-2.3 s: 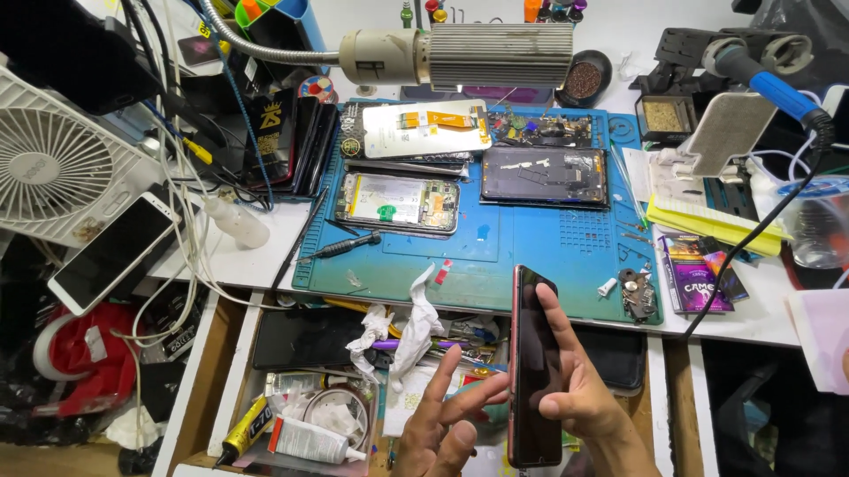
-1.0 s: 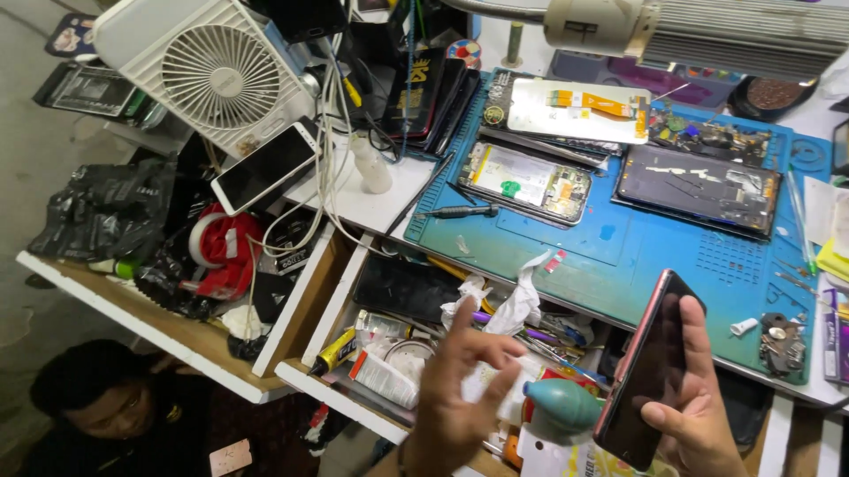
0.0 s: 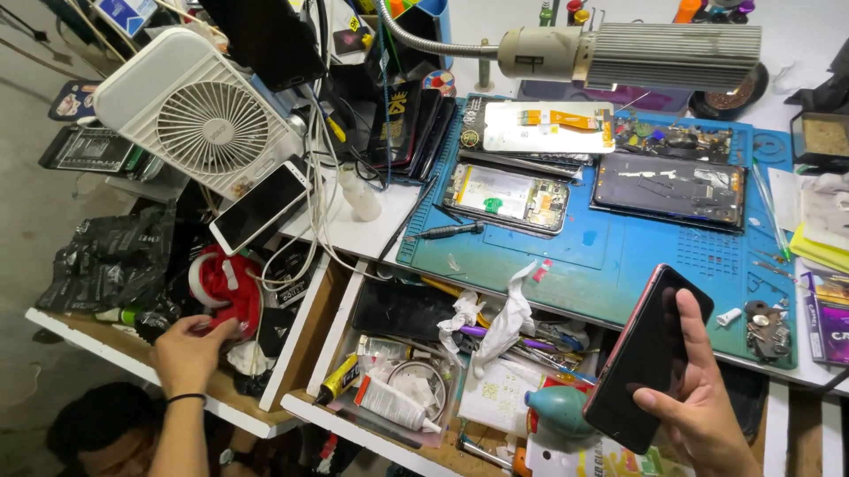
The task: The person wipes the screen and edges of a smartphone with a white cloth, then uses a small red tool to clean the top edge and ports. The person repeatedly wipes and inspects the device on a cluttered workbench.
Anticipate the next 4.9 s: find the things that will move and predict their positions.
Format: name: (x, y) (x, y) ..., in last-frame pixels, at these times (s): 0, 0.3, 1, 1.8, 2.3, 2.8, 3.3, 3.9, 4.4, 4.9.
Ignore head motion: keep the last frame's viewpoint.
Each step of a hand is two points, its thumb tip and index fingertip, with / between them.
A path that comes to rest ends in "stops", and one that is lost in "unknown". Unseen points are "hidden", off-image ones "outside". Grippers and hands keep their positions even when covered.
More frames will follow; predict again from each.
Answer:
black smartphone with pink frame: (646, 359) (642, 358) (664, 337) (627, 347) (598, 360) (589, 376) (586, 369) (579, 376) stops
left hand: (235, 322)/(213, 323) (238, 309)/(228, 317) (436, 370)/(443, 338) (492, 357)/(487, 352) (478, 364)/(472, 351) (594, 335)/(609, 314) (583, 324)/(594, 303) (577, 320)/(583, 311) (573, 325)/(572, 323) (596, 329)/(558, 325)
right hand: (638, 392)/(686, 295) (634, 389)/(677, 294) (642, 364)/(721, 289) (603, 378)/(664, 295) (578, 400)/(615, 327) (559, 416)/(583, 361) (571, 439)/(578, 361) (570, 447)/(570, 367) (574, 438)/(563, 358) (569, 435)/(549, 350)

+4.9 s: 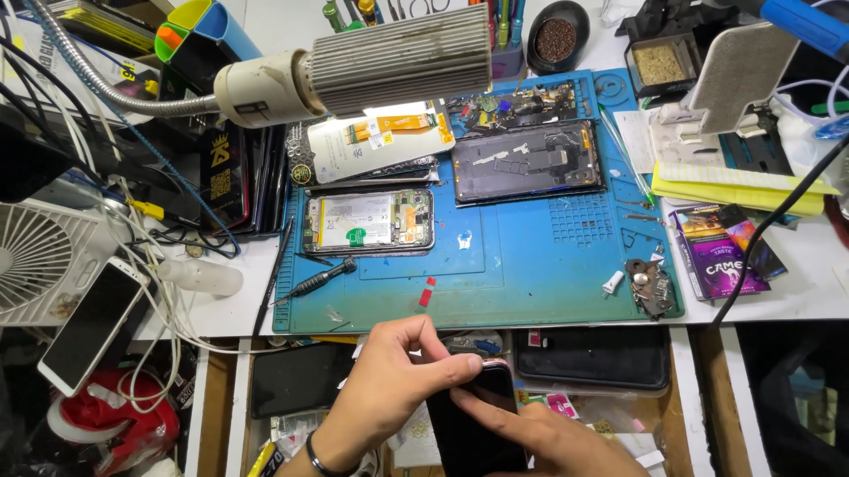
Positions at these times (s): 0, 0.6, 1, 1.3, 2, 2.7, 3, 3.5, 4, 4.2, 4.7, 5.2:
black smartphone with pink frame: (475, 421) (479, 423) (483, 421) (486, 422) (490, 413) (510, 406) (507, 402) (505, 398) (533, 362) (544, 349) (550, 351) (551, 348)
left hand: (479, 360)/(438, 372) (509, 332)/(454, 359) (507, 377)/(507, 359) (509, 373)/(510, 360) (519, 359)/(520, 352) (503, 354)/(507, 325) (498, 349)/(503, 322) (493, 355)/(498, 296) (459, 372)/(412, 253) (154, 424)/(118, 346) (141, 453)/(117, 429) (421, 394)/(412, 401)
right hand: outside/(448, 389) (484, 476)/(456, 382) outside/(458, 386) (488, 474)/(460, 385) (493, 461)/(479, 373) (504, 446)/(498, 342) (502, 465)/(500, 333) (501, 449)/(504, 343) (517, 429)/(543, 308) (526, 402)/(571, 286) (536, 394)/(588, 279) (532, 386)/(592, 275)

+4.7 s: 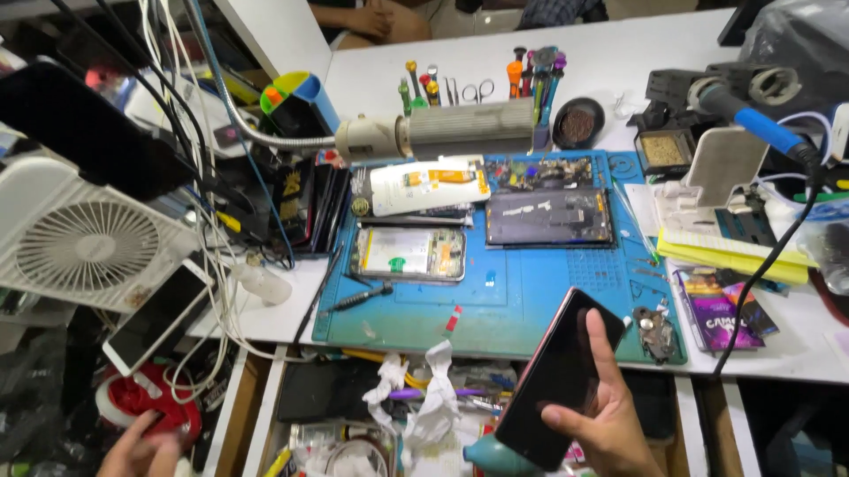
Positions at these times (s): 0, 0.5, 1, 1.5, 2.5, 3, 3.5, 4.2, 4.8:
large crumpled white tissue: (432, 400) (432, 400) (456, 403) (370, 404) (440, 423) stops
left hand: (174, 438)/(157, 412) (435, 417)/(425, 424) (443, 433)/(441, 389) (361, 428)/(364, 412) (124, 436)/(137, 442) (127, 435)/(132, 431) (144, 452)/(140, 456) (122, 463)/(120, 462) (150, 452)/(143, 443)
right hand: (545, 414)/(595, 317) (542, 405)/(599, 315) (527, 412)/(578, 317) (548, 414)/(595, 317) (551, 410)/(598, 314) (553, 413)/(601, 313) (553, 412)/(597, 317) (559, 411)/(603, 314) (552, 416)/(596, 315)

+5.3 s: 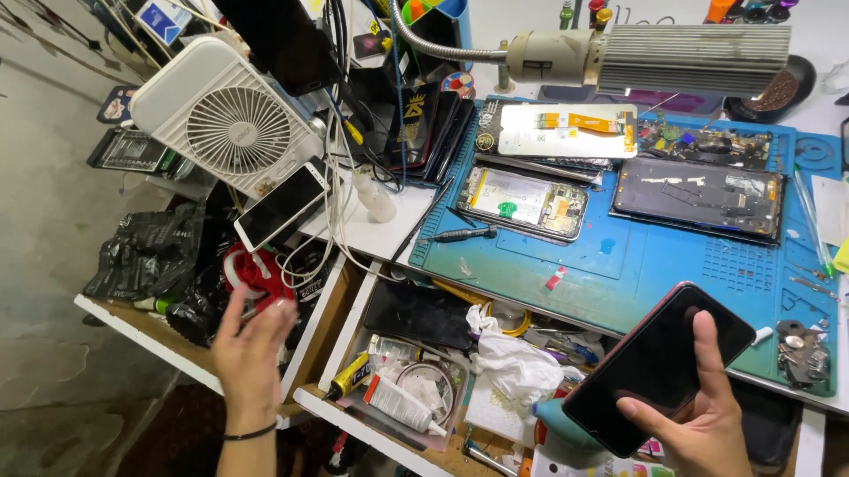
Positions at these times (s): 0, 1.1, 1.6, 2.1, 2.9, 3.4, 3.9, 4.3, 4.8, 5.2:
black smartphone with pink frame: (658, 370) (597, 398) (596, 399) (595, 400) (593, 402) (574, 408) (576, 407) (619, 390) (613, 392) (588, 406)
left hand: (279, 310)/(240, 290) (599, 315)/(585, 246) (598, 322)/(579, 242) (595, 329)/(579, 243) (593, 334)/(570, 246) (584, 327)/(578, 245) (530, 284)/(531, 252) (528, 283)/(525, 263) (496, 292)/(506, 302) (478, 316)/(504, 299)
right hand: (626, 405)/(703, 315) (567, 452)/(588, 356) (569, 454)/(586, 359) (569, 455)/(584, 359) (568, 454)/(581, 365) (567, 459)/(570, 369) (570, 450)/(573, 359) (599, 419)/(638, 330) (593, 429)/(625, 336) (574, 447)/(597, 360)

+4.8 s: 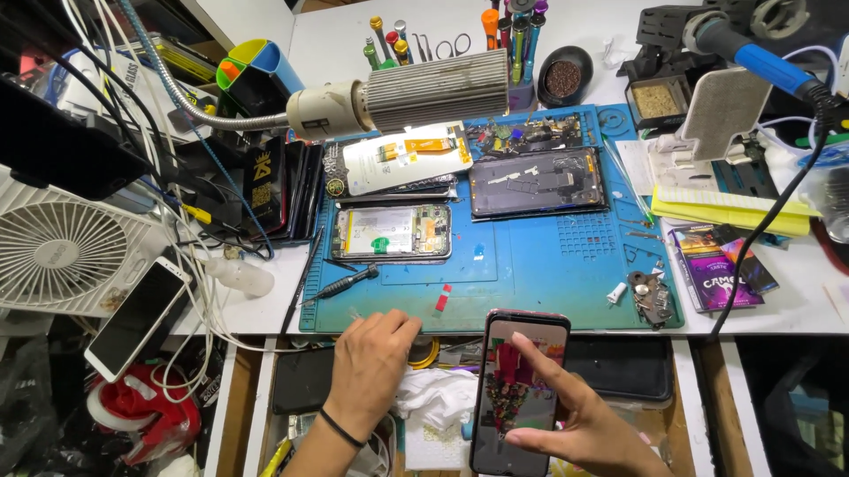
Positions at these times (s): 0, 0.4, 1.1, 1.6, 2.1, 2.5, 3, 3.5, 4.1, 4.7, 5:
black smartphone with pink frame: (520, 394) (511, 409) (502, 415) (498, 417) (500, 415) (498, 417) stops
left hand: (395, 330)/(406, 337) (382, 362)/(400, 337) (435, 330)/(449, 309) (467, 347)/(463, 353) (470, 345)/(463, 355) (469, 359)/(458, 360) (461, 357)/(461, 355) (465, 354)/(457, 358) (468, 349)/(456, 365) stops
right hand: (512, 437)/(516, 334) (510, 455)/(507, 361) (503, 464)/(487, 374) (501, 466)/(483, 374) (505, 462)/(489, 368) (506, 463)/(486, 372) (502, 462)/(484, 370) (497, 464)/(475, 373) (506, 475)/(479, 384) stops

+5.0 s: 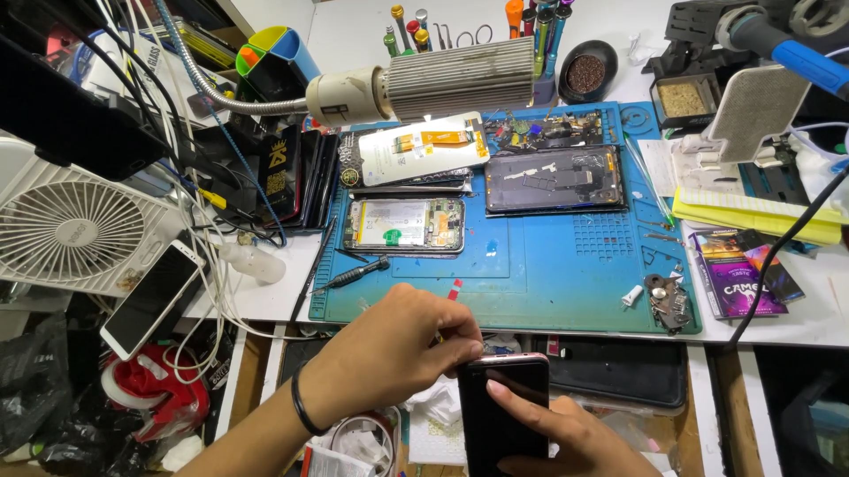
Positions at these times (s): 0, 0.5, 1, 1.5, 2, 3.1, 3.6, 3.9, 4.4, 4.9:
black smartphone with pink frame: (504, 423) (502, 428) (499, 429) (500, 439) (488, 455) (513, 401) (517, 398) (525, 392) (524, 392) (530, 389)
left hand: (478, 344)/(469, 365) (473, 360)/(462, 376) (474, 376)/(460, 392) (474, 416)/(466, 418) (459, 439)/(454, 439) (485, 364)/(518, 335) (259, 412)/(274, 380) (100, 442)/(91, 431) (143, 415)/(151, 419) (139, 420)/(142, 420)
right hand: (511, 471)/(492, 382) (506, 471)/(484, 402) (504, 465)/(477, 417) (484, 473)/(491, 472) outside/(469, 425) (503, 452)/(516, 353) (510, 443)/(521, 335) (511, 432)/(530, 325) (514, 432)/(530, 325) (521, 431)/(535, 324)

